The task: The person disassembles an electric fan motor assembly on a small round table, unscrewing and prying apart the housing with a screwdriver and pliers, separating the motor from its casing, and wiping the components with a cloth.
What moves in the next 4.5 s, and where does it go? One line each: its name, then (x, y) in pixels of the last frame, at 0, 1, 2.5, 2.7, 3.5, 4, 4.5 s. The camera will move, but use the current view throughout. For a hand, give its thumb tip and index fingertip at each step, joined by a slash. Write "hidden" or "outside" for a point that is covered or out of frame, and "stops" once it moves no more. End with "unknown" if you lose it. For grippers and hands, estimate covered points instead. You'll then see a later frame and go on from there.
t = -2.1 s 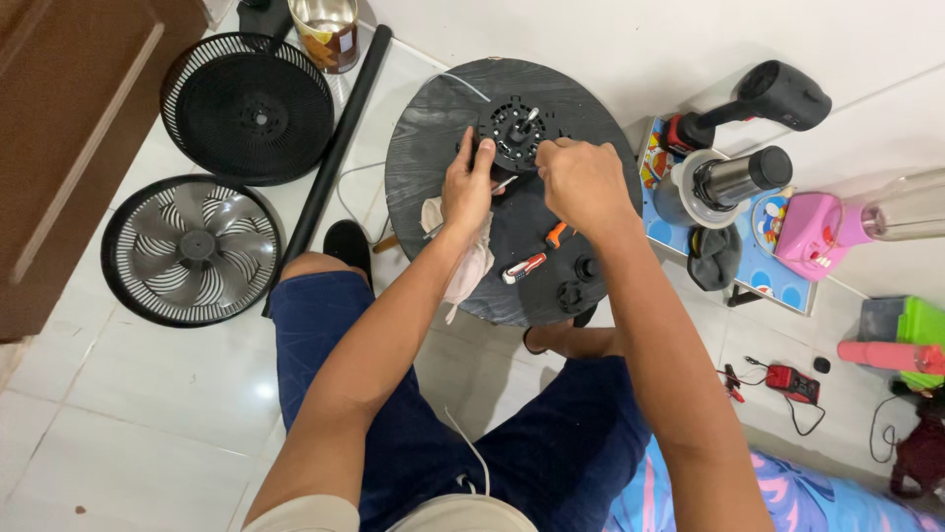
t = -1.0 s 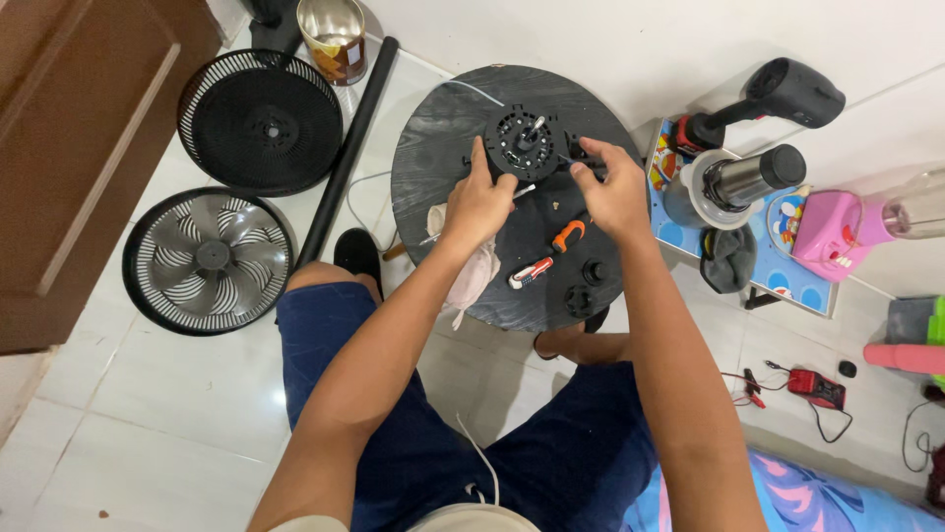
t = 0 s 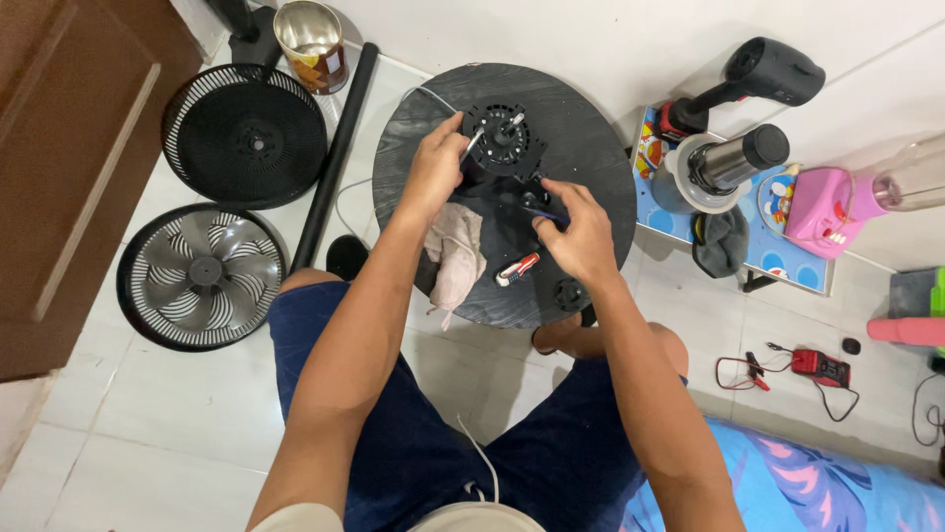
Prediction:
black fan motor assembly: (499, 146) (480, 139) stops
silver metal screwdriver: (461, 157) (415, 189) (414, 181) (416, 181) (416, 182) (412, 180) (405, 172)
small blue screwdriver: (543, 214) hidden (483, 163) (484, 164) (476, 162) (479, 161) hidden
left hand: (460, 138)/(463, 112) (444, 167)/(440, 124) (458, 124)/(452, 133) (459, 124)/(449, 129) (458, 125)/(456, 134) (464, 127)/(459, 139) (467, 129)/(452, 150)
right hand: (541, 221)/(546, 181) (500, 160)/(493, 155) (495, 166)/(490, 160) (494, 169)/(491, 162) (488, 173)/(488, 167) (491, 167)/(490, 162) (495, 161)/(491, 157)

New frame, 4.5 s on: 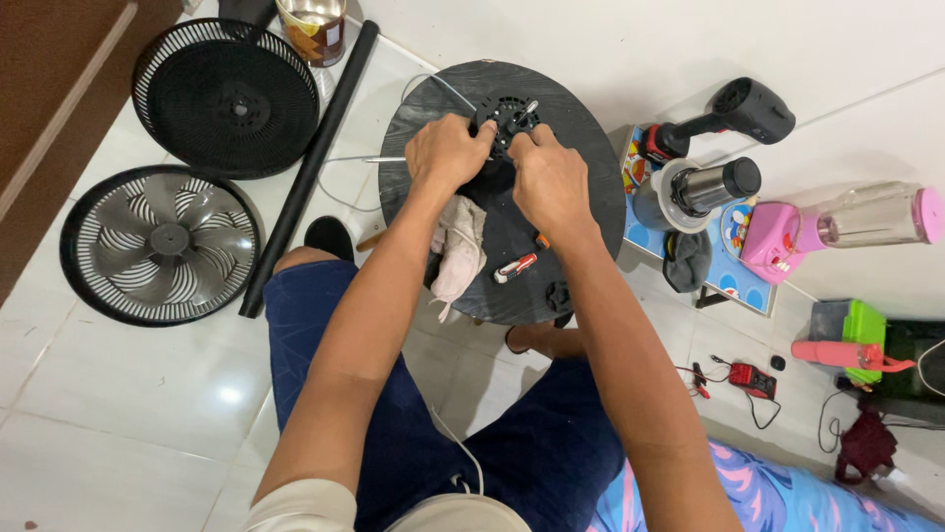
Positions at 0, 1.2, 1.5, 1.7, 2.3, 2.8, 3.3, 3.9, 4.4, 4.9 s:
black fan motor assembly: (506, 132) (508, 137) (507, 135) (507, 135) (509, 135) (515, 135) (518, 133) (519, 144) stops
silver metal screwdriver: (422, 160) (429, 168) (436, 181) (440, 184) (448, 187) (453, 185) (451, 176) (443, 190) (442, 186) (442, 173)
small blue screwdriver: hidden (514, 162) (510, 160) (513, 159) (513, 166) (524, 166) (530, 163) (527, 179) (530, 186) (550, 181)
left hand: (493, 125)/(471, 143) (491, 128)/(465, 149) (488, 126)/(469, 162) (486, 126)/(473, 169) (491, 127)/(477, 169) (501, 133)/(480, 169) (504, 132)/(480, 163) (503, 144)/(484, 169) (507, 148)/(485, 164) (502, 144)/(484, 149)
right hand: (520, 160)/(516, 155) (523, 163)/(517, 156) (522, 164)/(518, 158) (524, 162)/(520, 158) (524, 175)/(523, 167) (537, 178)/(535, 170) (542, 174)/(538, 166) (539, 187)/(539, 184) (542, 198)/(538, 191) (551, 191)/(543, 182)

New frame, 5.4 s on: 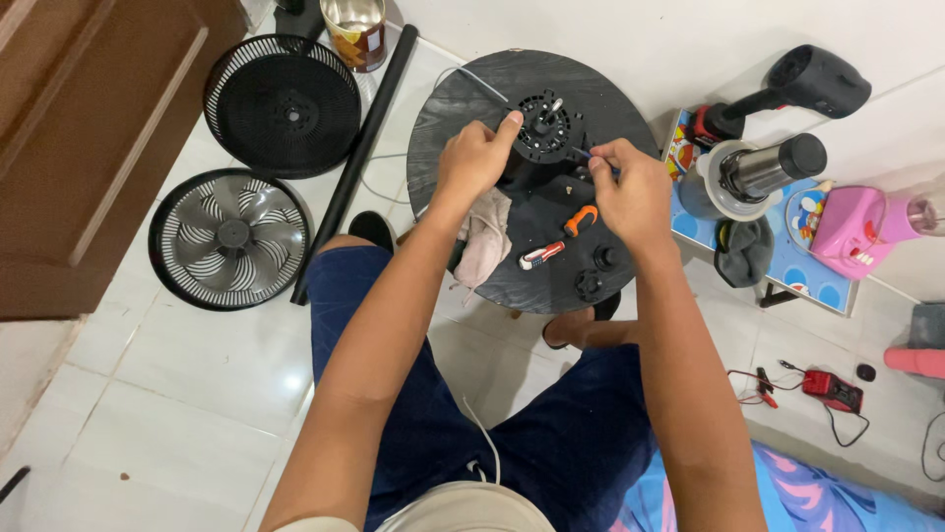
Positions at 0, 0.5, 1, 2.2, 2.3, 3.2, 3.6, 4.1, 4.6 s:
silver metal screwdriver: (472, 174) (479, 144) (498, 133) (495, 161) (495, 169) (481, 187) (481, 188) (478, 178) (475, 165)
small blue screwdriver: (586, 155) (595, 149) (589, 160) hidden hidden (547, 156) stops
left hand: (518, 117)/(492, 145) (512, 93)/(499, 138) (532, 128)/(500, 127) (517, 158)/(507, 145) (515, 158)/(507, 153) (509, 162)/(510, 165) (507, 166)/(508, 168) (517, 126)/(493, 139) (518, 121)/(493, 126)
right hand: (593, 158)/(596, 150) (574, 176)/(605, 119) (566, 177)/(598, 135) (565, 149)/(561, 144) (565, 149)/(560, 144) (561, 162)/(555, 154) stops

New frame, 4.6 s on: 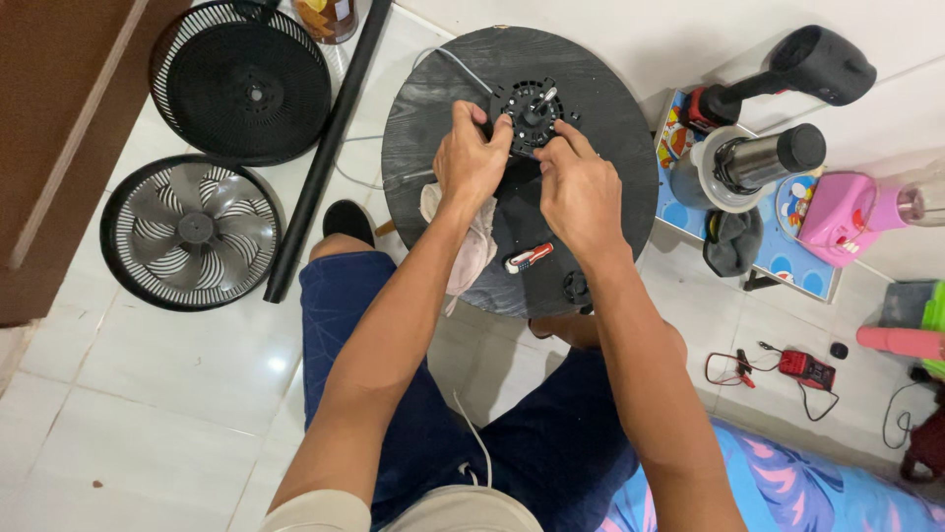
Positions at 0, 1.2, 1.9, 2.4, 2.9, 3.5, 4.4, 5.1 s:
silver metal screwdriver: (458, 166) (445, 154) (442, 152) (442, 152) (444, 154) (441, 158) (452, 200) (503, 199)
small blue screwdriver: (532, 155) hidden hidden hidden hidden hidden (582, 154) (575, 158)
left hand: (505, 117)/(477, 121) (521, 112)/(483, 126) (524, 110)/(489, 124) (524, 110)/(489, 125) (522, 112)/(489, 131) (514, 110)/(486, 127) (509, 143)/(484, 141) (531, 176)/(473, 118)
right hand: (549, 164)/(545, 158) (556, 163)/(542, 156) (548, 149)/(540, 149) (550, 146)/(539, 144) (546, 150)/(535, 138) (575, 148)/(546, 140) (598, 161)/(589, 154) (587, 161)/(581, 155)

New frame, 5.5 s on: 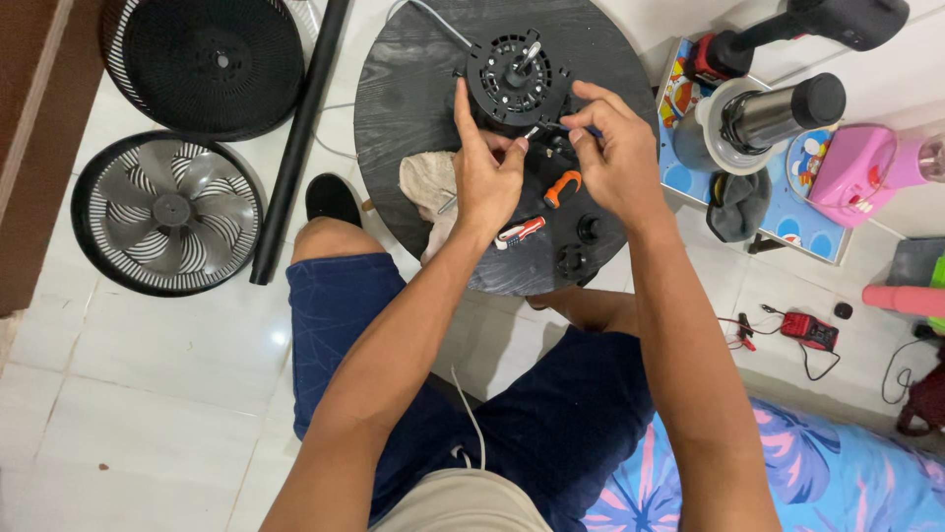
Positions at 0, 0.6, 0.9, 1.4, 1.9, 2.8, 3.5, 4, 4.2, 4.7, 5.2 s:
silver metal screwdriver: (487, 171) (473, 147) (469, 151) (479, 143) (472, 144) (459, 147) (449, 146) (443, 142) (440, 141) (453, 139) (454, 143)
small blue screwdriver: (573, 129) (569, 126) (564, 124) (558, 129) (546, 126) hidden hidden hidden hidden hidden hidden
left hand: (520, 145)/(453, 85) (516, 128)/(454, 68) (509, 91)/(459, 72) (498, 79)/(462, 71) (498, 77)/(465, 71) (503, 76)/(474, 70) (503, 76)/(470, 68) (505, 76)/(469, 72) (504, 73)/(466, 66) (493, 70)/(467, 68) (489, 67)/(465, 67)
right hand: (577, 132)/(575, 124) (570, 126)/(567, 118) (569, 125)/(566, 119) (564, 130)/(561, 122) (560, 132)/(557, 125) (571, 136)/(558, 126) (563, 117)/(549, 119) (564, 102)/(548, 113) (543, 93)/(538, 107) (577, 105)/(573, 125) (575, 88)/(565, 116)

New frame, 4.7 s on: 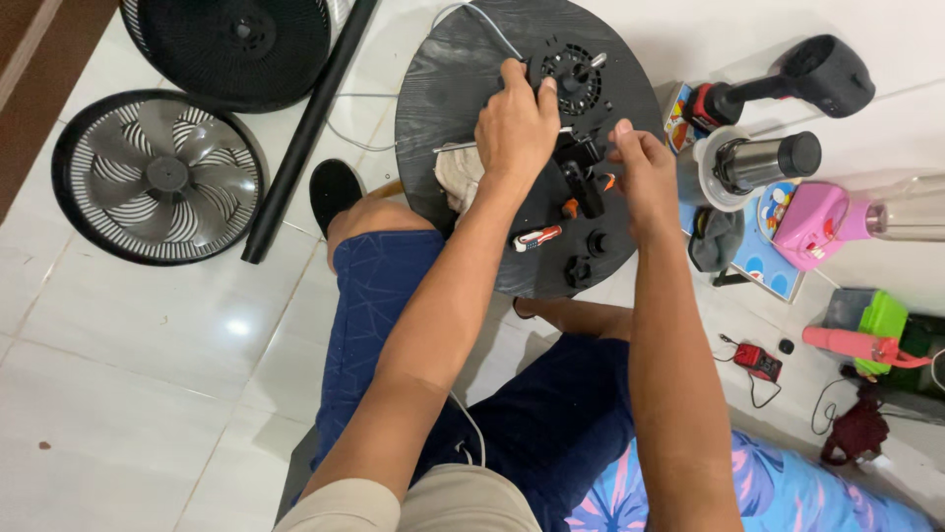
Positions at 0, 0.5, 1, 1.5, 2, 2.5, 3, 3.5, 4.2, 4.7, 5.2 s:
small blue screwdriver: hidden hidden (629, 147) (627, 140) (632, 127) (638, 115) (637, 120) (585, 163) (587, 172) (592, 174) (606, 155)
left hand: (550, 81)/(522, 76) (548, 78)/(522, 75) (536, 79)/(515, 78) (538, 121)/(523, 69) (577, 167)/(514, 50) (578, 156)/(517, 57) (583, 154)/(520, 58) (579, 147)/(531, 35) (594, 145)/(534, 47) (593, 157)/(529, 60) (589, 160)/(524, 69)
right hand: (622, 124)/(610, 142) (617, 109)/(599, 134) (660, 114)/(607, 127) (650, 103)/(607, 123) (623, 93)/(607, 117) (602, 100)/(608, 113) (615, 108)/(616, 111) (564, 169)/(604, 129) (570, 171)/(613, 131) (574, 179)/(612, 135) (587, 163)/(623, 118)

